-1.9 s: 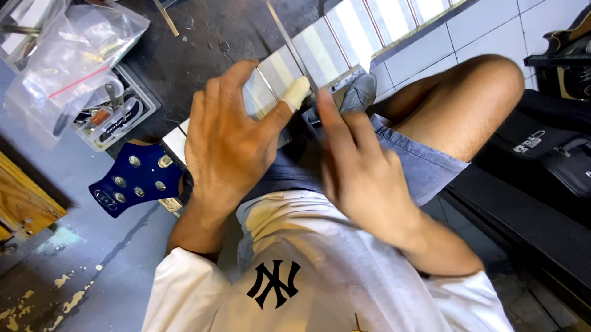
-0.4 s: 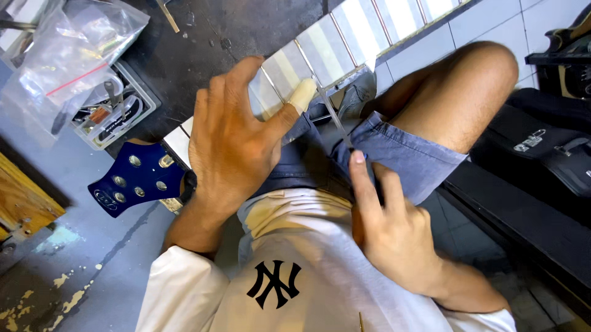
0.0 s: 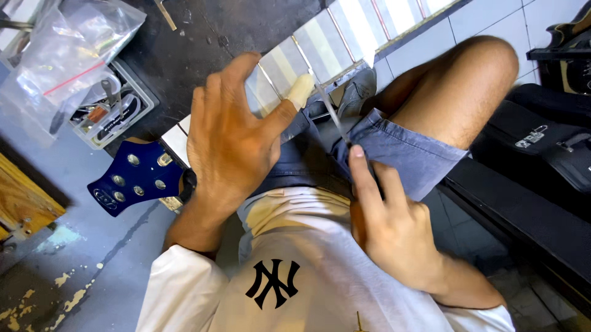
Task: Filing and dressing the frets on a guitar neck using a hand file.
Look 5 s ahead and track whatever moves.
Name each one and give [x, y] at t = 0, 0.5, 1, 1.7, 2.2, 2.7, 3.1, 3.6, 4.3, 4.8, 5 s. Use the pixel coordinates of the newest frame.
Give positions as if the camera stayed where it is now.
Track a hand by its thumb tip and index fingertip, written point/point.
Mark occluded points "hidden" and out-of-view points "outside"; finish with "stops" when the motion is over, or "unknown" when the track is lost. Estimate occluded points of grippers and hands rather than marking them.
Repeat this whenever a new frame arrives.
hand file with black and blue handle: [344, 137] [373, 102] [340, 129] [349, 132] [349, 133] [365, 110] [353, 140] [348, 132] [348, 136] [347, 127] [318, 80]
left hand: [265, 109]/[293, 98] [276, 106]/[289, 92] [282, 105]/[293, 100] [295, 99]/[265, 53] [296, 96]/[263, 54] [299, 94]/[259, 50] [291, 109]/[259, 51] [298, 103]/[266, 53] [287, 102]/[287, 92] [304, 95]/[264, 53] [300, 95]/[261, 55]
right hand: [363, 198]/[357, 151] [383, 161]/[404, 118] [360, 172]/[353, 149] [367, 174]/[363, 145] [370, 176]/[365, 148] [391, 156]/[389, 116] [381, 179]/[371, 151] [376, 173]/[365, 148] [374, 179]/[367, 149] [378, 170]/[363, 141] [348, 137]/[329, 94]

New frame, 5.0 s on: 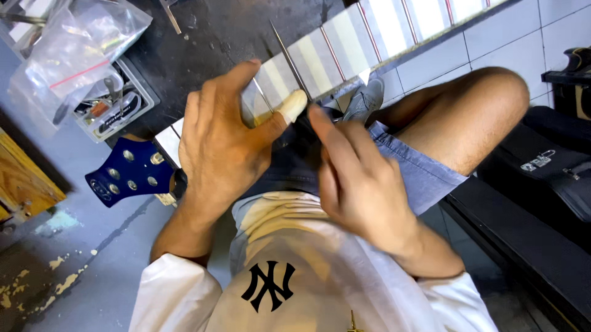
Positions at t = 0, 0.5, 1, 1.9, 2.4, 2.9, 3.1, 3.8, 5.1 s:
hand file with black and blue handle: [307, 95] [335, 145] [337, 143] [336, 148] [344, 138] [336, 148] [321, 119] [329, 142] [336, 154]
left hand: [289, 107]/[255, 66] [292, 106]/[257, 63] [272, 111]/[280, 106] [257, 125]/[291, 109] [279, 114]/[284, 112] [286, 112]/[276, 95] [288, 114]/[278, 97] [271, 115]/[283, 116] [263, 115]/[285, 115]
right hand: [333, 152]/[316, 110] [361, 186]/[350, 149] [368, 188]/[356, 148] [358, 192]/[357, 156] [366, 183]/[364, 146] [358, 189]/[355, 155] [341, 167]/[338, 130] [341, 187]/[341, 159] [348, 198]/[345, 172]

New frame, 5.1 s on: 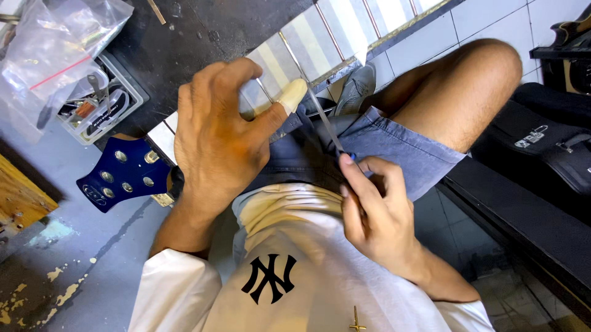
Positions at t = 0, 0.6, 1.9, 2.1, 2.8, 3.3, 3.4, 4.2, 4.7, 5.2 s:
hand file with black and blue handle: [336, 143] [315, 97] [341, 144] [327, 117] [340, 143] [343, 136] [339, 130] [323, 116] [309, 85] [315, 96]
left hand: [259, 108]/[283, 105] [263, 105]/[279, 107] [257, 112]/[279, 107] [265, 106]/[282, 102] [252, 116]/[290, 101] [267, 103]/[259, 92] [266, 103]/[260, 100] [276, 98]/[285, 89] [274, 98]/[280, 92] [278, 94]/[273, 72]
right hand: [351, 186]/[347, 160] [334, 150]/[331, 112] [358, 183]/[355, 157] [343, 162]/[340, 128] [359, 178]/[357, 150] [367, 177]/[363, 144] [364, 174]/[362, 140] [347, 168]/[342, 132] [338, 143]/[326, 99] [344, 141]/[337, 100]

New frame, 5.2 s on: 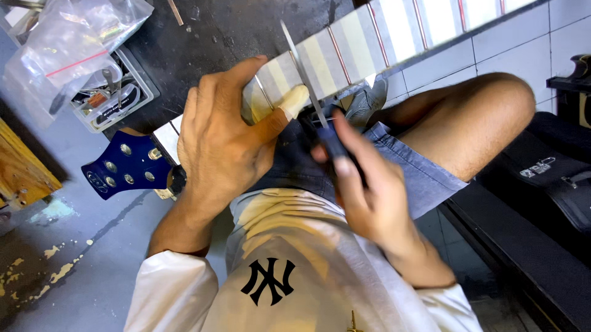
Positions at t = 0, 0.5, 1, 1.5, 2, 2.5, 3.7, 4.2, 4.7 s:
hand file with black and blue handle: [319, 113] [340, 145] [336, 117] [325, 105] [318, 101] [341, 123] [373, 106] [374, 123] [397, 173]
left hand: [283, 107]/[280, 88] [289, 116]/[266, 64] [286, 116]/[283, 111] [297, 117]/[288, 109] [291, 114]/[281, 113] [278, 106]/[269, 123] [290, 129]/[267, 113] [293, 119]/[285, 87] [309, 112]/[248, 44]
right hand: [342, 160]/[340, 119] [359, 194]/[358, 154] [358, 171]/[355, 129] [349, 159]/[346, 115] [342, 154]/[340, 110] [357, 164]/[359, 114] [319, 114]/[319, 101] [316, 127]/[312, 124] [349, 166]/[352, 156]

